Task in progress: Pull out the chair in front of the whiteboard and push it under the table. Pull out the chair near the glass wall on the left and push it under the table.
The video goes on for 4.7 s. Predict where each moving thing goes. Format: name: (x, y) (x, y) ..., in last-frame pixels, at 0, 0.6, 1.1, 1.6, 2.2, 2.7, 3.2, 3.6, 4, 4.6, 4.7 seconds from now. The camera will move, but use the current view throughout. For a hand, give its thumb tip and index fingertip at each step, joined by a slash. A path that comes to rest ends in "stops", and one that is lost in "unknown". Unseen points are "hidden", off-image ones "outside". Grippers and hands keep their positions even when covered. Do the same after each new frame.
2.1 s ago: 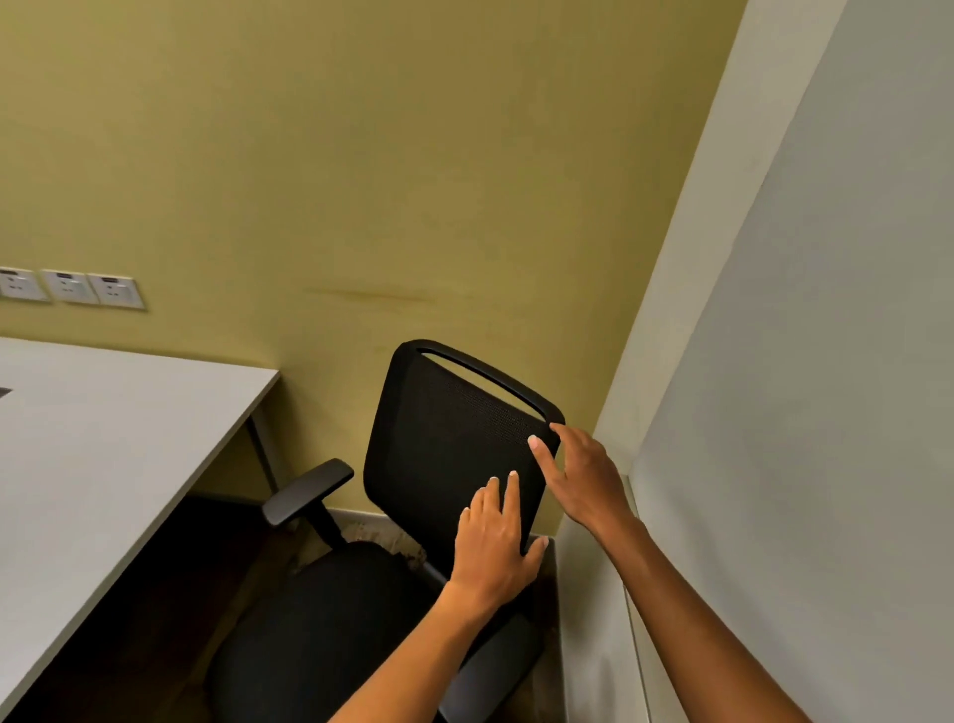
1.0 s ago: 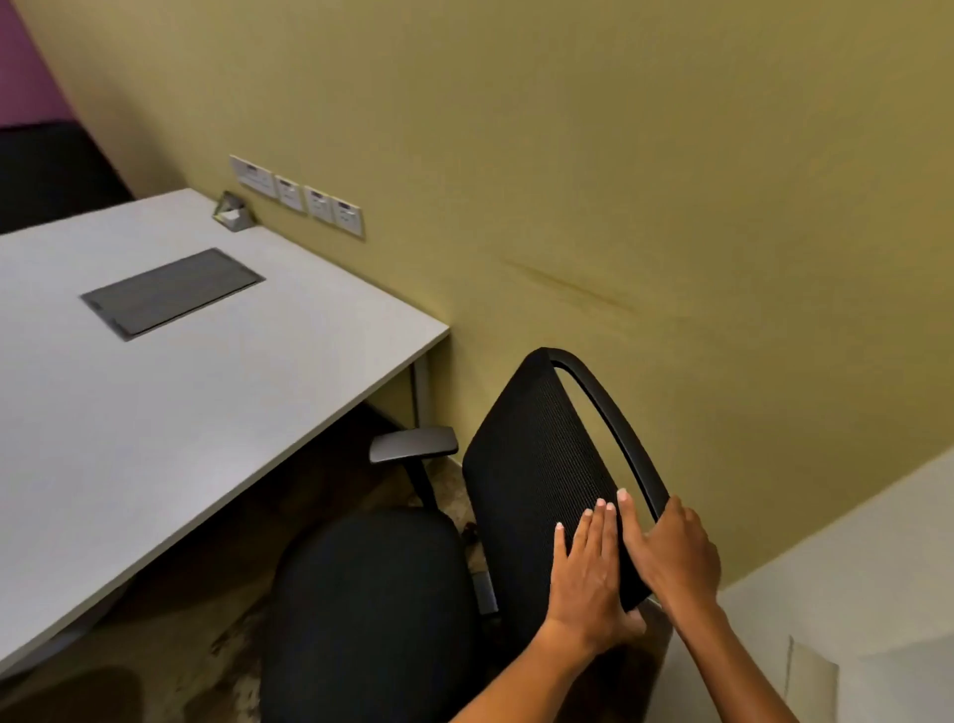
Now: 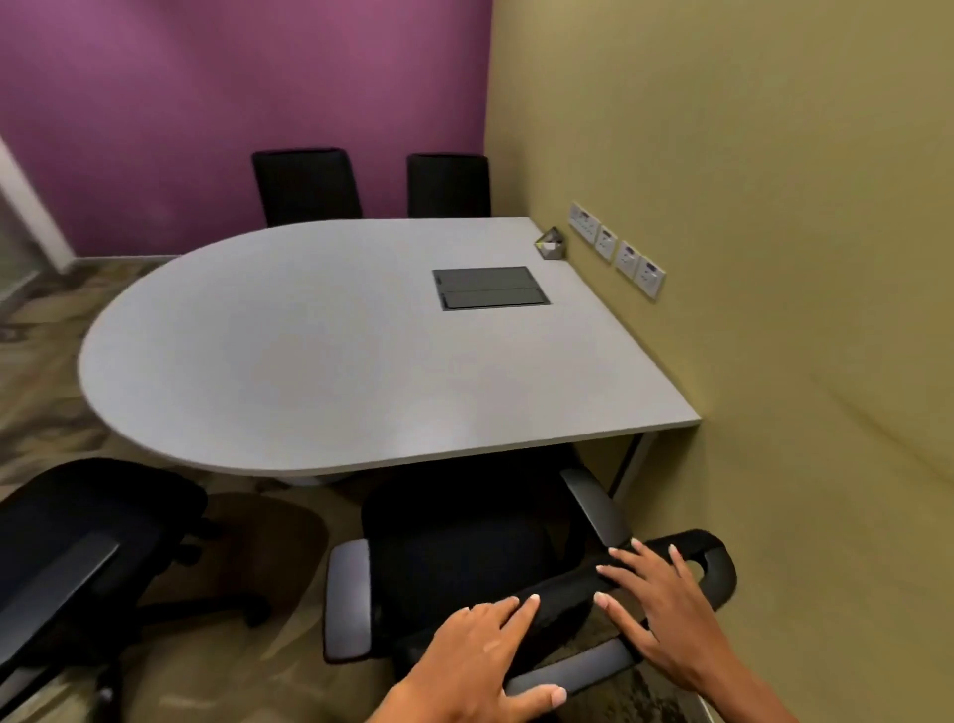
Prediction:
black mesh office chair: (514, 581) (493, 589) (501, 619) (509, 597) (515, 522) (524, 489) (520, 471) (517, 480) (514, 474) (499, 462) (499, 462)
left hand: (561, 682)/(540, 585) (563, 648)/(514, 627) (601, 714)/(548, 681) (609, 654)/(558, 631) (581, 499)/(538, 498) (582, 439)/(544, 448) (568, 408)/(534, 423) (565, 406)/(535, 420) (561, 417)/(530, 397) (365, 479)/(307, 447) (267, 524)/(201, 493)
right hand: (596, 594)/(594, 566) (589, 615)/(576, 590) (628, 673)/(635, 673) (622, 626)/(621, 603) (598, 486)/(593, 478) (594, 429)/(592, 429) (588, 398)/(583, 404) (585, 393)/(581, 402) (587, 400)/(588, 392) (462, 411)/(454, 388) (378, 435)/(375, 404)

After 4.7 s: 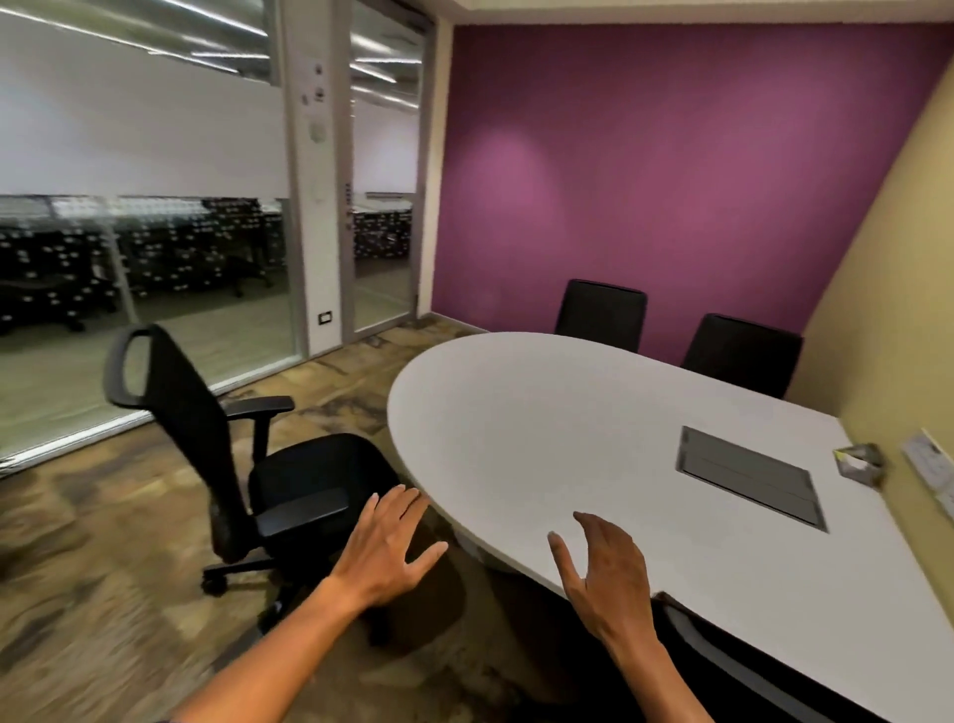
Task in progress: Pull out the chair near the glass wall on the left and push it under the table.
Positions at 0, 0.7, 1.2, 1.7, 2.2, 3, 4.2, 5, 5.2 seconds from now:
black mesh office chair: (261, 477) (261, 477) (261, 477) (261, 477) (257, 473) (241, 489) (280, 550) (361, 560) (377, 566)
left hand: (446, 543)/(428, 492) (174, 433)/(165, 402) (89, 359)/(88, 345) (139, 333)/(148, 323) (127, 345)/(138, 356) (86, 363)/(120, 373) (115, 411)/(145, 416) (247, 432)/(260, 434) (272, 436)/(285, 437)
right hand: (556, 538)/(574, 513) (202, 411)/(248, 400) (142, 348)/(177, 348) (150, 335)/(183, 344) (120, 353)/(161, 381) (81, 377)/(105, 423) (99, 425)/(151, 463) (235, 448)/(290, 472) (268, 453)/(321, 479)

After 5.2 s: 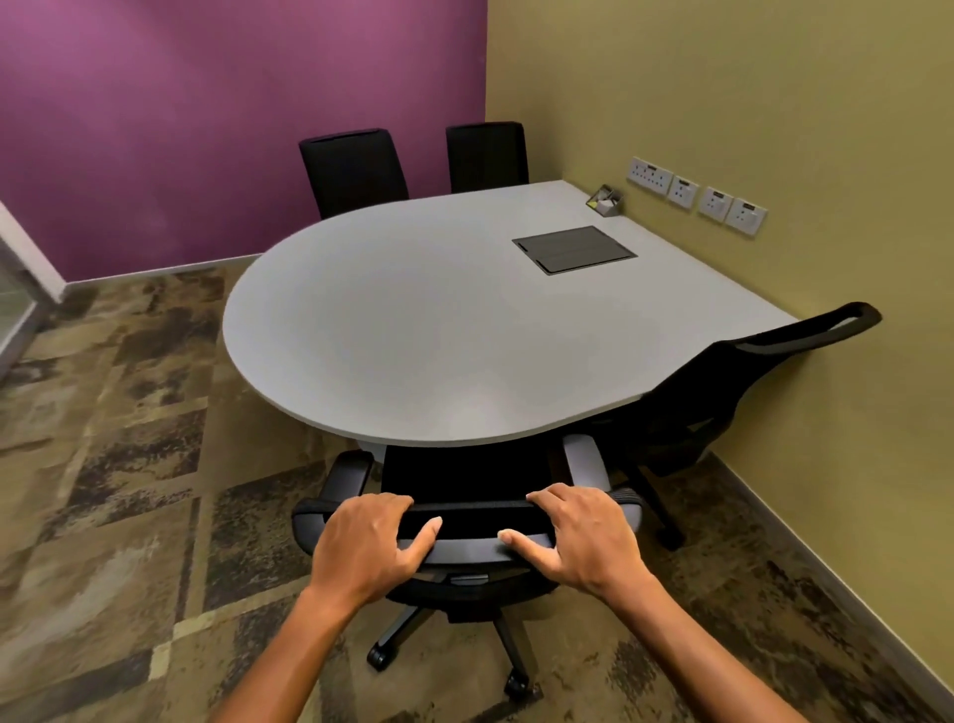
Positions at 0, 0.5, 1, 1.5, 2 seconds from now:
black mesh office chair: (467, 534) (474, 524) (471, 503) (499, 467) (524, 457)
left hand: (435, 518)/(408, 512) (444, 475)/(420, 470) (434, 436)/(413, 436) (476, 392)/(442, 407) (506, 384)/(465, 398)
right hand: (504, 526)/(529, 494) (501, 501)/(526, 460) (476, 470)/(509, 433) (512, 411)/(536, 386) (538, 398)/(560, 371)

